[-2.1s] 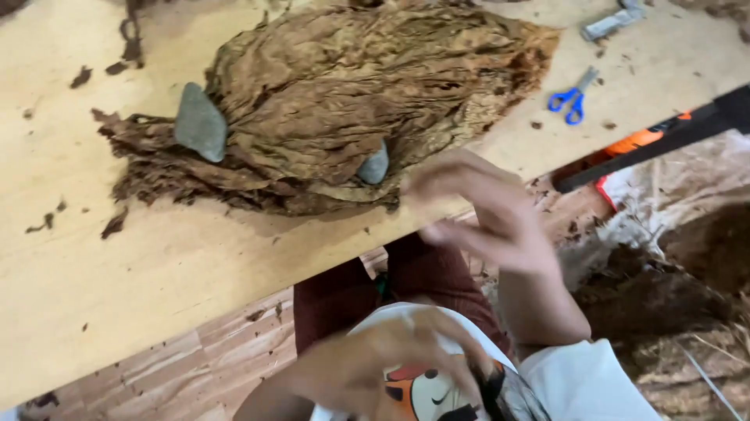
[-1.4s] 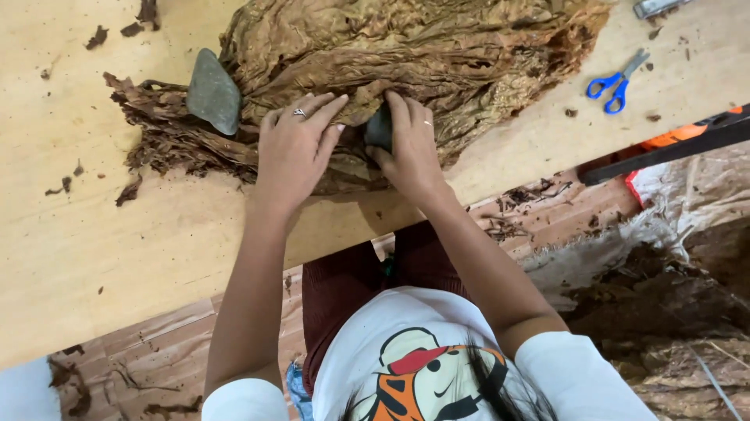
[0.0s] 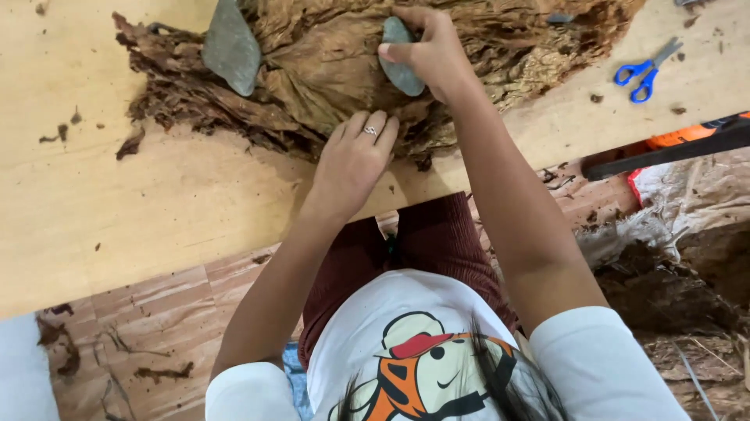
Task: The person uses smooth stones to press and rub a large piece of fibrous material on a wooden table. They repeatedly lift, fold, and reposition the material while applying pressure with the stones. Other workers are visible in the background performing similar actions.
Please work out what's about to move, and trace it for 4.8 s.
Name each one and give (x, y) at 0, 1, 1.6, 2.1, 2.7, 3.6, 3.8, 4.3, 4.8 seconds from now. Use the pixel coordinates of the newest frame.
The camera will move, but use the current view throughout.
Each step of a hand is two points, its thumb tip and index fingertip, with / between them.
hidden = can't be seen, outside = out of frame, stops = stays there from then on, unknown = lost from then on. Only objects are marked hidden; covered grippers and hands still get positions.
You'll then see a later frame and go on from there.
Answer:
oval gray stone: (401, 56) (388, 105) (397, 119) stops
broad golden-brown tobacco leaf: (381, 41) (422, 38) (428, 31) (401, 32) (409, 35) (407, 49) (403, 52) (410, 48) (424, 44)
left hand: (376, 142)/(393, 119) (398, 200)/(392, 182) outside (408, 10)/(412, 8) outside outside outside outside outside
right hand: (378, 46)/(395, 4) (374, 119)/(394, 73) (454, 79)/(460, 47) outside outside outside outside outside outside

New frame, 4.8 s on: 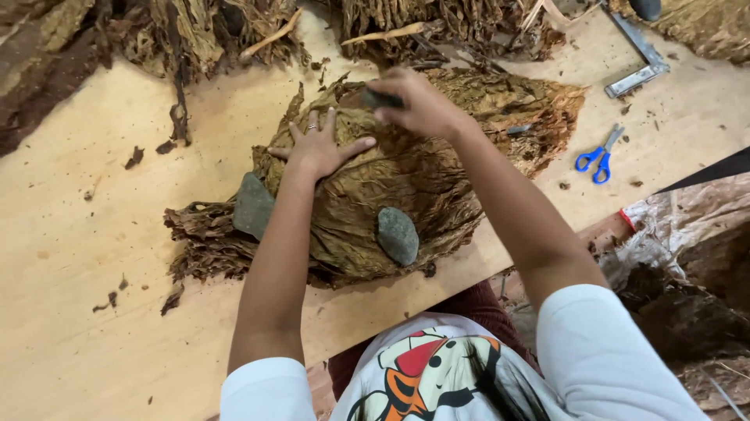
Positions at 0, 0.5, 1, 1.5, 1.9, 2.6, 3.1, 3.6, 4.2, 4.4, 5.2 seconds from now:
oval gray stone: (397, 235) (397, 235) (397, 235) (397, 235) (397, 235) (397, 235) (397, 235) (385, 237) (457, 166) (447, 155) (446, 150)
small dark gray stone: (382, 98) (397, 81) (368, 109) (379, 118) stops
broad golden-brown tobacco leaf: (404, 166) (404, 166) (404, 166) (406, 161) (405, 162) (413, 157) (410, 165) (414, 172) (399, 175) (409, 181) (406, 174)
left hand: (373, 137)/(334, 107) (376, 149)/(324, 103) (387, 154)/(333, 106) (375, 148)/(327, 107) (456, 209)/(436, 187) (441, 254)/(439, 249) (445, 216)/(459, 162) (445, 174)/(458, 156) (433, 200)/(457, 181) (456, 257)/(438, 214) (446, 203)/(444, 198)
right hand: (377, 115)/(363, 90) (390, 95)/(391, 69) (363, 126)/(357, 96) (520, 147)/(519, 152) (497, 149)/(503, 157) (493, 186)/(499, 186) (503, 173)/(523, 167) (381, 250)/(385, 224) (455, 171)/(461, 139) (446, 154)/(445, 130) (450, 141)/(447, 128)

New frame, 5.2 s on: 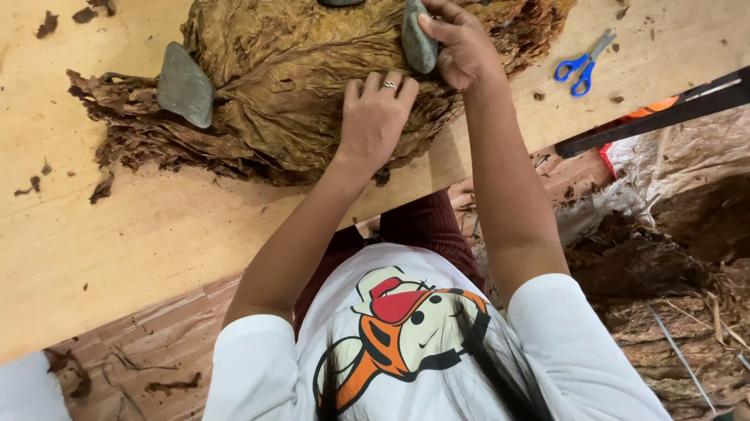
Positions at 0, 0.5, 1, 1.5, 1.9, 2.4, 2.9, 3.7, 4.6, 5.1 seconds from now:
oval gray stone: (418, 36) (380, 86) (390, 81) (382, 112) (376, 119) (378, 115) (387, 111) (398, 105) (362, 113) (361, 106)
broad golden-brown tobacco leaf: (363, 49) (365, 44) (363, 53) (367, 50) (354, 60) (349, 64) (361, 51) (377, 57) (367, 45) (367, 45)
left hand: (409, 92)/(407, 85) (394, 141)/(397, 136) (360, 170)/(346, 130) (362, 187)/(344, 147) (258, 134)/(251, 115) (238, 156)/(235, 138) (244, 138)/(226, 113) (263, 158)/(239, 145) (354, 165)/(334, 95) (361, 183)/(338, 96)
right hand: (421, 20)/(420, 5) (377, 106)/(361, 68) (384, 88)/(374, 50) (380, 126)/(364, 95) (378, 135)/(358, 110) (380, 134)/(364, 102) (382, 129)/(368, 95) (394, 125)/(381, 92) (362, 132)/(355, 90) (360, 119)/(360, 77)

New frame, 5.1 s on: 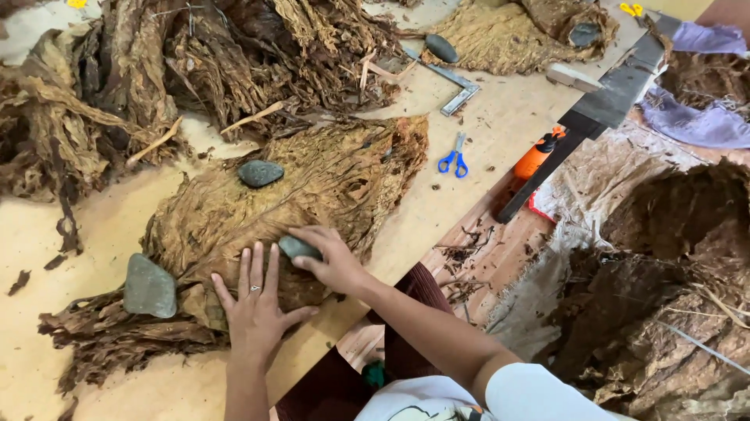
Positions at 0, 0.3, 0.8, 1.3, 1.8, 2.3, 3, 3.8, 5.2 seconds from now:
elongated speckled gray stone: hidden hidden hidden hidden hidden hidden (425, 117) (382, 129) (373, 148)
left hand: (319, 312)/(274, 248) (318, 310)/(269, 248) (311, 294)/(277, 249) (365, 186)/(333, 151) (364, 183)/(343, 152) (372, 183)/(353, 153) (384, 196)/(368, 158) (384, 202)/(372, 167) (304, 190)/(279, 159)
right hand: (298, 259)/(289, 229) (296, 270)/(291, 233) (319, 241)/(326, 197) (394, 174)/(388, 167) (379, 169)/(375, 149) (380, 162)/(386, 144) (417, 130)/(430, 121) (375, 132)/(395, 126) (294, 174)/(296, 154)

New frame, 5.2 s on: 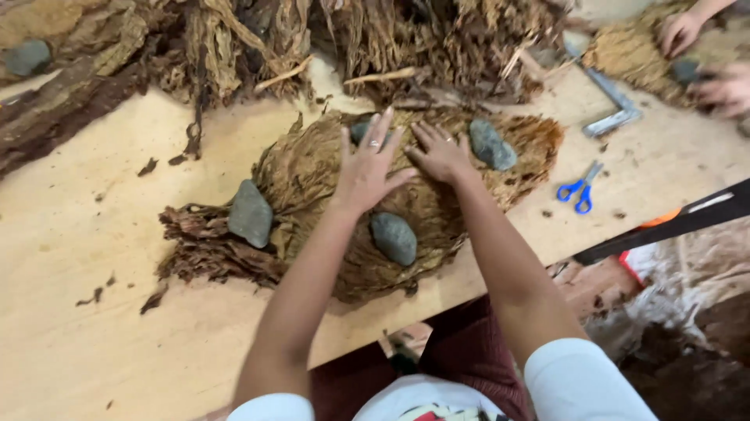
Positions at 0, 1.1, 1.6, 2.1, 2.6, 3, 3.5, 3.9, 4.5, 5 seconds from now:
left hand: (416, 171)/(402, 131) (372, 178)/(334, 148) (375, 180)/(337, 150) (373, 182)/(338, 153) (367, 175)/(332, 146) (369, 175)/(334, 145) (375, 178)/(338, 148) (379, 177)/(342, 148) (373, 176)/(340, 148) (401, 69)/(399, 74)
right hand: (405, 148)/(411, 126) (401, 221)/(416, 165) (409, 226)/(420, 168) (410, 245)/(420, 172) (413, 255)/(419, 168) (412, 254)/(421, 165) (416, 259)/(422, 172) (417, 255)/(426, 168) stops

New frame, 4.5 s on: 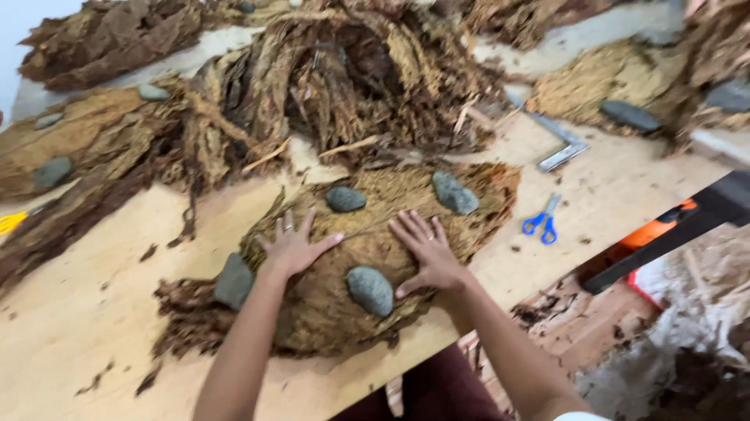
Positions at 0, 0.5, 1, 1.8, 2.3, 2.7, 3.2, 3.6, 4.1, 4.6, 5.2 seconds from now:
long crumpled brown tobacco leaf: hidden (338, 86) (338, 86) (330, 76) (331, 73) (316, 73) (318, 67) (338, 80) (331, 119) (310, 118) (340, 91)
left hand: (341, 235)/(313, 213) (359, 139)/(359, 143) (351, 123)/(344, 121) (333, 114)/(328, 108) (344, 129)/(330, 109) (307, 115)/(306, 108) (310, 89)/(316, 95) (339, 127)/(339, 139) (313, 165)/(317, 183) (163, 149)/(188, 155) (144, 163)/(154, 175)
right hand: (391, 303)/(388, 221) (391, 299)/(388, 221) (397, 290)/(393, 218) (394, 293)/(391, 219) (393, 294)/(391, 219) (393, 293)/(392, 218) (394, 294)/(392, 218) (393, 294)/(392, 219) (362, 200)/(356, 197) (383, 234)/(383, 218) (440, 157)/(434, 147)

